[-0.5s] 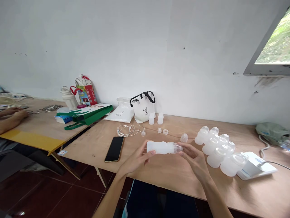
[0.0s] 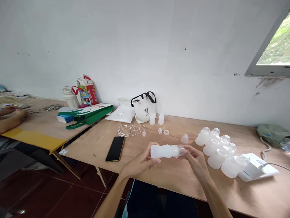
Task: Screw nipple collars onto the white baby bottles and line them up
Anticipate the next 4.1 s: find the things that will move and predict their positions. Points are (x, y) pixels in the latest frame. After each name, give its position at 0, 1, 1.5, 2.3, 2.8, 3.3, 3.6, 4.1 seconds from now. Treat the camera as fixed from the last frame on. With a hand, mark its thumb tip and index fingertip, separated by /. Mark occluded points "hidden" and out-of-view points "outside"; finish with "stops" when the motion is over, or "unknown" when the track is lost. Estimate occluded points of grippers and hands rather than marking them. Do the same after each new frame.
white baby bottle: (165, 151) (210, 125) (207, 122) (207, 126) stops
clear bottle cap: (182, 152) (225, 135) (213, 116) (211, 122) (209, 125) stops
right hand: (182, 150)/(177, 147) (219, 137)/(232, 130) (208, 113)/(212, 116) (193, 122)/(191, 121) (167, 159)/(164, 154) (167, 159)/(164, 153) unknown

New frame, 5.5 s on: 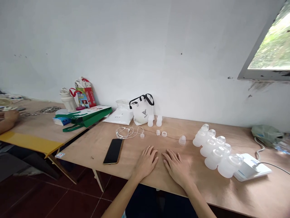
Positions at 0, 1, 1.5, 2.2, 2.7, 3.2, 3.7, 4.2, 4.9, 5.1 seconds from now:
white baby bottle: (150, 121) (150, 121) (150, 121) (157, 142) (165, 152) stops
white baby bottle: (159, 121) (159, 121) (158, 118) (159, 134) (164, 143) stops
clear bottle cap: (182, 140) (182, 140) (182, 140) (182, 140) (182, 140) (182, 139) (181, 140) (178, 140) (179, 156) (180, 157)
clear bottle cap: (182, 141) (182, 141) (182, 141) (182, 141) (182, 141) (182, 141) (180, 141) (176, 142) stops
clear silicone nipple: (142, 135) (142, 135) (142, 135) (142, 135) (142, 135) (146, 139) (151, 142) (152, 143) (149, 154) (149, 154)
clear silicone nipple: (142, 136) (142, 136) (142, 136) (142, 136) (142, 136) (146, 139) (151, 143) stops
left hand: (158, 158)/(158, 152) (157, 159)/(158, 153) (157, 158)/(157, 153) (157, 158)/(157, 152) (150, 151)/(152, 145) (145, 139)/(147, 136) (153, 144)/(153, 143) (152, 142)/(155, 142) (151, 138)/(154, 139) (156, 134)/(160, 133)
right hand: (165, 160)/(162, 155) (165, 143)/(161, 134) (154, 124)/(155, 120) (159, 140)/(160, 139) (167, 156)/(169, 152) (181, 135)/(179, 133) (182, 142)/(181, 135) (177, 143)/(177, 137) (181, 151)/(180, 146) (181, 150)/(180, 145)

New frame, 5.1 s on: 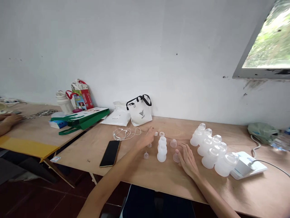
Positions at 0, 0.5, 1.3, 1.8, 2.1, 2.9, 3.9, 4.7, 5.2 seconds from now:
white collar ring: (156, 133) hidden hidden hidden (155, 162) (152, 157) (152, 157) (152, 156) (153, 150)
white collar ring: (162, 134) (160, 138) (156, 146) stops
clear silicone nipple: (146, 156) (146, 156) (146, 156) (146, 156) (146, 156) (146, 156) (146, 155) (153, 156) (159, 156)
right hand: (178, 150)/(177, 145) (178, 149)/(176, 146) (178, 149)/(177, 146) (178, 149)/(177, 146) (179, 157)/(178, 153) (172, 162)/(174, 167) (172, 162)/(175, 168) (172, 161)/(175, 168) (158, 166)/(157, 161)

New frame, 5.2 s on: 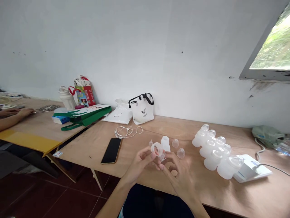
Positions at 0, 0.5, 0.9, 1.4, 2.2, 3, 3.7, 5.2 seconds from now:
white baby bottle: (166, 150) (166, 150) (166, 150) (166, 150) (166, 150) (166, 150) (166, 150) (165, 158)
white collar ring: (156, 150) (156, 148) (163, 160) (164, 156) (167, 157) (156, 146) (150, 156) (166, 151)
clear silicone nipple: (162, 156) (181, 153) (167, 161) (165, 156) (163, 156) (151, 145) (149, 155) hidden
left hand: (156, 152)/(158, 156) (160, 154)/(158, 151) (167, 159)/(168, 153) (163, 153)/(167, 150) (168, 161)/(171, 153) (157, 148)/(156, 141) (150, 160)/(150, 155) (169, 165)/(164, 147)
right hand: (161, 166)/(160, 161) (178, 159)/(176, 156) (170, 165)/(161, 158) (170, 163)/(163, 159) (169, 167)/(159, 162) (178, 161)/(171, 152) (183, 150)/(179, 147) (169, 155)/(166, 149)

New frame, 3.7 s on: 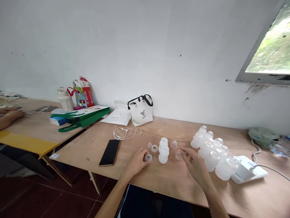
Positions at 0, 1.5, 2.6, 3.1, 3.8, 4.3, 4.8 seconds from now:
white baby bottle: (164, 155) (165, 160) (160, 159) (160, 160) (160, 158) (160, 161) (159, 160)
white collar ring: (149, 158) (165, 153) (168, 159) stops
clear silicone nipple: (148, 157) hidden (172, 159) hidden hidden hidden hidden
left hand: (149, 163)/(149, 157) (168, 167)/(163, 149) (161, 168)/(161, 154) (162, 167)/(162, 153) (157, 159)/(163, 156) (163, 170)/(164, 154) (162, 168)/(163, 154)
right hand: (181, 152)/(178, 149) (168, 157)/(164, 151) (174, 156)/(175, 167) (173, 156)/(173, 166) (171, 155)/(173, 170) (173, 157)/(176, 168) (172, 157)/(176, 169)

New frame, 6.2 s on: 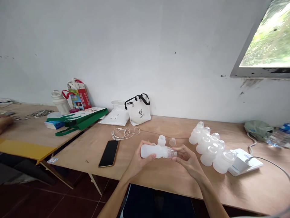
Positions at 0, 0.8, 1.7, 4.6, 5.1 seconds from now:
white baby bottle: (153, 151) (160, 152) (190, 124) (189, 130) (189, 130)
clear bottle cap: (172, 153) (174, 151) (194, 118) (192, 124) (192, 124)
white collar ring: (165, 153) (171, 151) (193, 120) (191, 126) (191, 126)
left hand: (156, 154)/(151, 147) (158, 158)/(156, 145) (155, 157)/(156, 161) unknown
right hand: (174, 158)/(173, 150) (178, 148)/(176, 151) (193, 119)/(192, 117) (145, 153)/(143, 148) (148, 154)/(143, 150)

